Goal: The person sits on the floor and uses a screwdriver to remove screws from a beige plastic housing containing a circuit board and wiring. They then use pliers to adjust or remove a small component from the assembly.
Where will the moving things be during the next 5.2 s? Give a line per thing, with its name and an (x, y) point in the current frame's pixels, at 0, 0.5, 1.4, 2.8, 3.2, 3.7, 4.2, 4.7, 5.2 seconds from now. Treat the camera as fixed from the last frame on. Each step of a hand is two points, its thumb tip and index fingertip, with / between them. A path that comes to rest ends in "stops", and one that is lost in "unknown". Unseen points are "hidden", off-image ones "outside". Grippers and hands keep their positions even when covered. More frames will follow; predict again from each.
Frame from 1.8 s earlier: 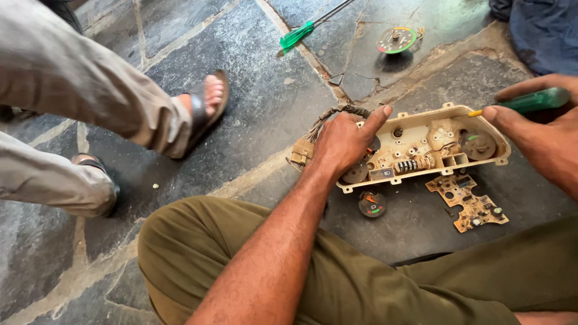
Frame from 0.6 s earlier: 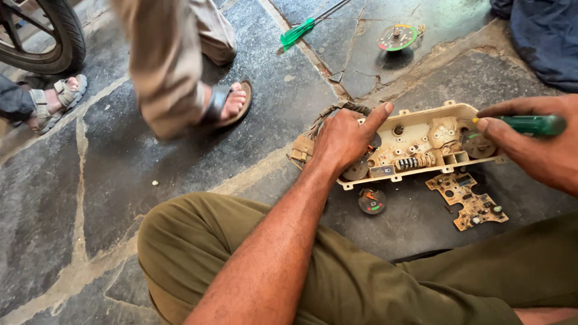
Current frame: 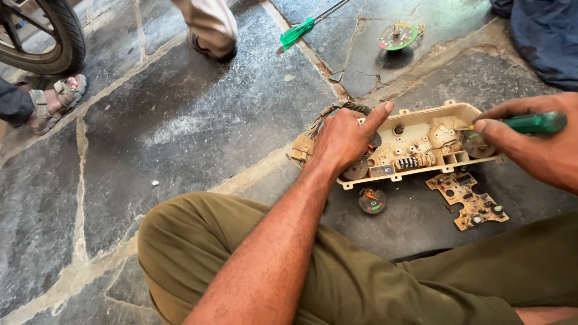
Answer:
dark green screwdriver with yellow collar: (513, 125) (511, 126) (505, 132) (489, 134) (497, 137) (498, 136) (502, 137) (501, 135) (502, 130)
right hand: (480, 125)/(480, 120) (479, 128)/(478, 124) (474, 128)/(472, 125) (464, 134)/(461, 126) (470, 138)/(471, 127) (468, 135)/(479, 125) (470, 136)/(482, 130) (472, 133)/(476, 128) (474, 127)/(475, 121)

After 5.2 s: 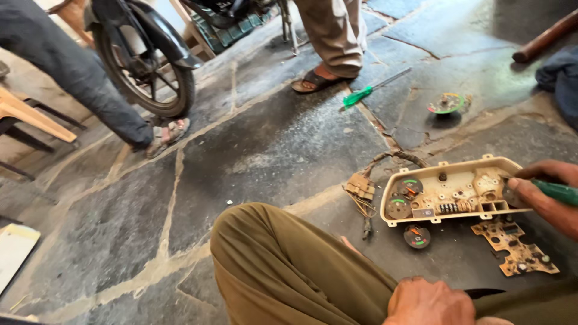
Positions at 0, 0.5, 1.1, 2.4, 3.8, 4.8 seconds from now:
dark green screwdriver with yellow collar: (545, 189) (541, 183) (538, 188) (537, 192) (516, 194) (498, 194)
left hand: (491, 323)/(447, 324) (429, 296)/(420, 305) (451, 323)/outside (420, 171)/(400, 176) (423, 160)/(400, 188) (426, 161)/(400, 188)
right hand: (515, 183)/(517, 178) (513, 182)/(520, 172) (498, 185)/(515, 174) (500, 189)/(512, 186) (500, 191)/(498, 190) (473, 187)/(479, 185)

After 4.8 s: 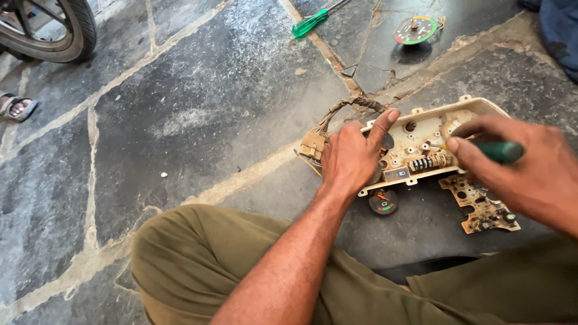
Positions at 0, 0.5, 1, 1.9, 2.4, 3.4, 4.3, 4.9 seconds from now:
dark green screwdriver with yellow collar: (479, 149) (493, 143) (485, 151) (475, 156) (471, 157) (464, 150) (467, 153) (462, 146)
tan circuit board: (480, 204) (480, 204) (480, 204) (480, 204) (480, 204) (480, 204) (480, 204) (492, 201)
left hand: (397, 114)/(368, 146) (395, 113)/(365, 147) (394, 113)/(365, 143) (395, 117)/(366, 156) (394, 117)/(368, 160) (393, 114)/(366, 158) (398, 117)/(368, 161) (404, 115)/(375, 148)
right hand: (452, 143)/(457, 137) (487, 141)/(488, 129) (486, 152)/(480, 142) (486, 165)/(487, 155) (473, 158)/(481, 151) (463, 155)/(468, 149) (470, 158)/(476, 154) (467, 154)/(462, 143)

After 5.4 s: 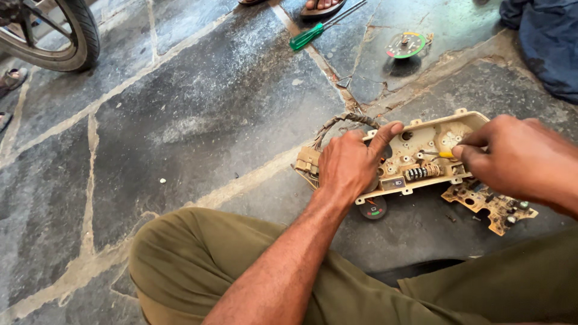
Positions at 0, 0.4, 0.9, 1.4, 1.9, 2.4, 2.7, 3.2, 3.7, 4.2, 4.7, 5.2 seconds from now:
beige plastic instrument housing: (423, 154) (423, 152) (423, 153) (423, 152) (423, 149) (432, 137) (452, 166) (451, 168) (450, 164) (443, 165) stops
dark green screwdriver with yellow collar: (458, 155) (460, 159) (452, 162) (453, 162) (456, 160) (537, 98) (528, 109) (506, 121) (480, 127) (486, 118) (505, 116) (500, 116)
tan circuit board: (490, 204) (510, 201) stops
left hand: (400, 128)/(367, 161) (393, 126)/(367, 154) (393, 125)/(367, 157) (391, 124)/(364, 161) (387, 122)/(365, 152) (411, 147)/(379, 127) (406, 182)/(393, 147) (409, 185)/(403, 153) (423, 184)/(398, 135) (422, 198)/(401, 124) stops
right hand: (455, 153)/(463, 153) (463, 166)/(460, 153) (454, 171)/(455, 162) (454, 165)/(454, 161) (461, 169)/(457, 153) (538, 104)/(542, 98) (515, 109)/(526, 106) (486, 153)/(486, 140) (463, 145)/(472, 130) (468, 140)/(480, 139) (472, 132)/(474, 135) (468, 136)/(470, 137)

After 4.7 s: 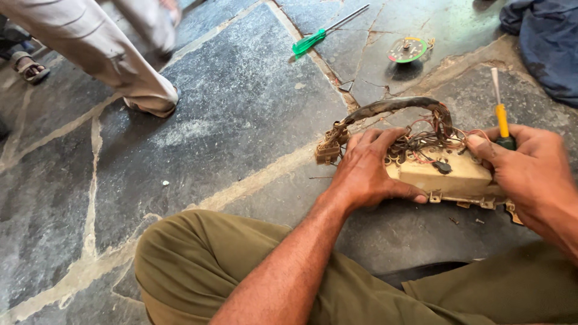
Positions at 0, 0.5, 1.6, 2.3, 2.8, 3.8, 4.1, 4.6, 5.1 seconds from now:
beige plastic instrument housing: (443, 172) (442, 170) (438, 157) (434, 153) (414, 148) (408, 139) (405, 143) (414, 155) (410, 155)
dark green screwdriver with yellow collar: (502, 122) (498, 122) (525, 121) (500, 144) (491, 118) (506, 124) (482, 129) (487, 134) (461, 146)
left hand: (418, 202)/(402, 129) (418, 200)/(401, 130) (418, 186)/(385, 125) (423, 179)/(385, 126) (366, 119)/(379, 141) (355, 116)/(341, 153) (355, 120)/(344, 153) (366, 127)/(355, 150) (367, 128)/(352, 154)
right hand: (470, 138)/(472, 140) (467, 141)/(469, 142) (533, 137)/(519, 126) (497, 150)/(490, 137) (484, 140)/(503, 123) (498, 116)/(524, 99) (480, 126)/(498, 114) (482, 121)/(502, 109) (459, 139)/(473, 127)

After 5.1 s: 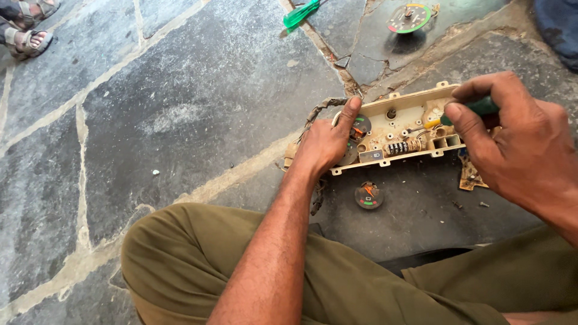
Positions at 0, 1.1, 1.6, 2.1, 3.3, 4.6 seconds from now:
beige plastic instrument housing: (403, 128) (405, 125) (403, 127) (405, 124) (406, 124) (415, 130)
dark green screwdriver with yellow collar: (453, 116) (440, 116) (440, 125) (451, 116) (451, 118) (441, 130)
left hand: (356, 101)/(344, 130) (382, 107)/(354, 118) (380, 109)/(355, 111) (379, 108)/(355, 112) (380, 106)/(354, 107) (384, 115)/(364, 115)
right hand: (451, 108)/(467, 93) (447, 129)/(453, 112) (442, 137)/(450, 127) (456, 103)/(463, 120) (449, 112)/(460, 122) (444, 143)/(441, 129)

